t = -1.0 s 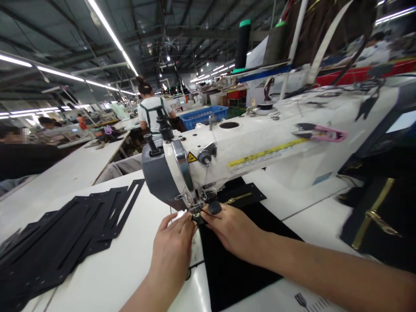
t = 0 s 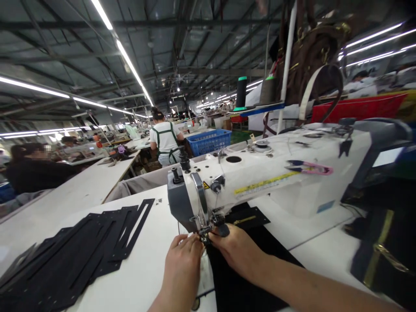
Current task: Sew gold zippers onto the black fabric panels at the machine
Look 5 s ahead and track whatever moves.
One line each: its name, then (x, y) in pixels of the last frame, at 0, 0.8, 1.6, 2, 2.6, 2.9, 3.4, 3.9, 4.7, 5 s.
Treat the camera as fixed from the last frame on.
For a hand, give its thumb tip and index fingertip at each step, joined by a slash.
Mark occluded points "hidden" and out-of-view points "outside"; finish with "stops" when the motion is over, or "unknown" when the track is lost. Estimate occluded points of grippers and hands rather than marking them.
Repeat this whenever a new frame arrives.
black fabric panel with framed gold zipper: (233, 225) (232, 301) (239, 299) (243, 285) (235, 304) (238, 300) (235, 297) (238, 299) (232, 295) (238, 298)
left hand: (200, 244)/(205, 246) outside/(218, 311) (224, 269)/(225, 268) (202, 266)/(202, 273) (209, 284)/(216, 274) (207, 295)/(215, 279) (206, 284)/(208, 259) (209, 280)/(219, 268) (207, 285)/(218, 268) outside/(231, 303)
right hand: (214, 240)/(207, 241) outside (251, 286)/(245, 292) outside/(185, 305) (252, 241)/(240, 215) (247, 212)/(241, 220) (228, 250)/(221, 239) (225, 263)/(213, 245) (225, 290)/(223, 286) (234, 292)/(220, 293)

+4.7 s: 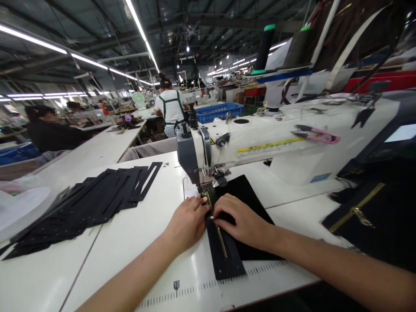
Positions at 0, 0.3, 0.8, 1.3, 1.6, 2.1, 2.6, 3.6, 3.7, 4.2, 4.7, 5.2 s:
black fabric panel with framed gold zipper: (221, 225) (225, 226) (226, 227) (225, 224) (219, 221) (218, 212) (214, 202) (212, 197) (212, 196) (214, 191) stops
left hand: (202, 219)/(213, 210) (207, 241)/(220, 229) (209, 261)/(220, 239) (216, 249)/(223, 242) (213, 245)/(220, 242) (210, 227)/(217, 227) (208, 212)/(213, 212) (202, 206)/(211, 204) (202, 206)/(210, 205) (202, 214)/(210, 211) (207, 206)/(212, 205) (203, 213)/(209, 207)
right hand: (216, 221)/(215, 219) (222, 223)/(212, 222) (231, 257)/(223, 246) (227, 260)/(225, 258) (222, 230)/(211, 213) (217, 219)/(209, 203) (212, 203)/(205, 195) (210, 185)/(211, 189) (211, 184)/(211, 188) (219, 214)/(207, 209) (217, 210)/(208, 203) (214, 209)/(208, 199)

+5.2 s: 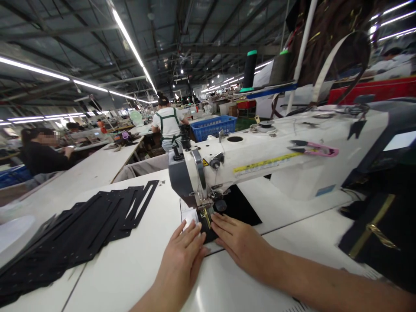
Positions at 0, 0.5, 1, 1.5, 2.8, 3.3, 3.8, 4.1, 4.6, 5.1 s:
black fabric panel with framed gold zipper: (214, 212) (214, 209) (212, 210) (210, 209) (234, 215) (238, 220) (237, 215) (237, 212) (235, 207) (235, 209)
left hand: (203, 242)/(210, 233) (204, 231)/(210, 231) (204, 223)/(208, 225) (201, 220)/(205, 223) (190, 240)/(197, 247) (267, 278)/(280, 267) (217, 250)/(222, 246) (201, 226)/(205, 225) stops
right hand: (216, 235)/(208, 223) (215, 226)/(208, 218) (213, 219)/(209, 219) (212, 217)/(207, 217) unknown

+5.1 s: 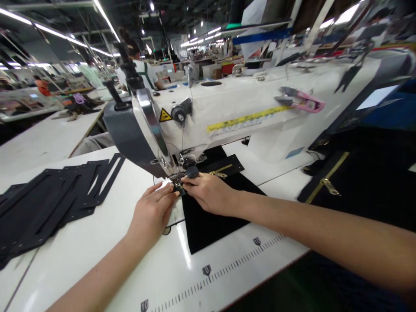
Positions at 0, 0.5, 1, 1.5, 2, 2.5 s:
black fabric panel with framed gold zipper: (209, 177) (211, 177) (208, 175) (207, 172) (207, 175) (233, 203)
left hand: (176, 198)/(181, 195) (177, 197)/(182, 194) (173, 192)/(179, 193) (171, 190)/(177, 192) (172, 192)/(177, 193) (172, 220)/(174, 208)
right hand: (192, 191)/(184, 188) (193, 190)/(186, 188) (191, 187)/(181, 185) (189, 186)/(179, 185) (186, 187)/(179, 187) (203, 225)/(207, 190)

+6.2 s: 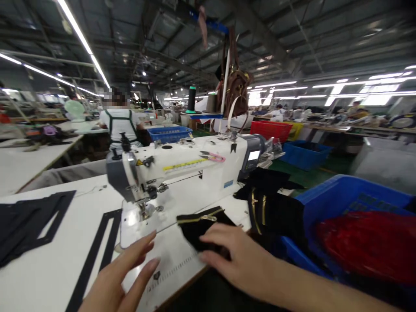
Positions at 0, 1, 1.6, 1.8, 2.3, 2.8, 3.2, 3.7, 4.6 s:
black fabric panel with gold zipper: (207, 225) (178, 267) (189, 281) (183, 263) (177, 261) (172, 245) (167, 244) (170, 247) (165, 261)
black slotted zipper frame strip: (99, 256) (99, 256) (99, 256) (99, 256) (99, 256) (99, 256) (99, 256) (110, 300) (128, 291)
right hand: (211, 238)/(211, 243) (177, 248)/(178, 256) (191, 251)/(196, 247) (214, 245)/(223, 245) (174, 297)/(172, 260) (183, 200)/(187, 200) (165, 226)/(157, 215) (161, 242)/(153, 229) (159, 250)/(150, 234)

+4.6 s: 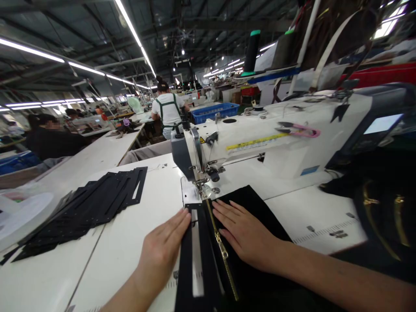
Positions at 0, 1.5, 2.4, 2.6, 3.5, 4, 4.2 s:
black fabric panel with gold zipper: (231, 243) (238, 225) (237, 237) (235, 235) (223, 213) stops
black slotted zipper frame strip: (197, 256) (203, 223) (218, 243) (218, 242) (212, 221) stops
left hand: (179, 229)/(191, 214) (202, 222)/(215, 208) (203, 223)/(213, 215) (203, 223)/(213, 216) (200, 207)/(207, 201) stops
right hand: (222, 229)/(210, 211) (224, 234)/(214, 202) (224, 228)/(207, 209) (224, 227)/(206, 210) (217, 210)/(202, 198) stops

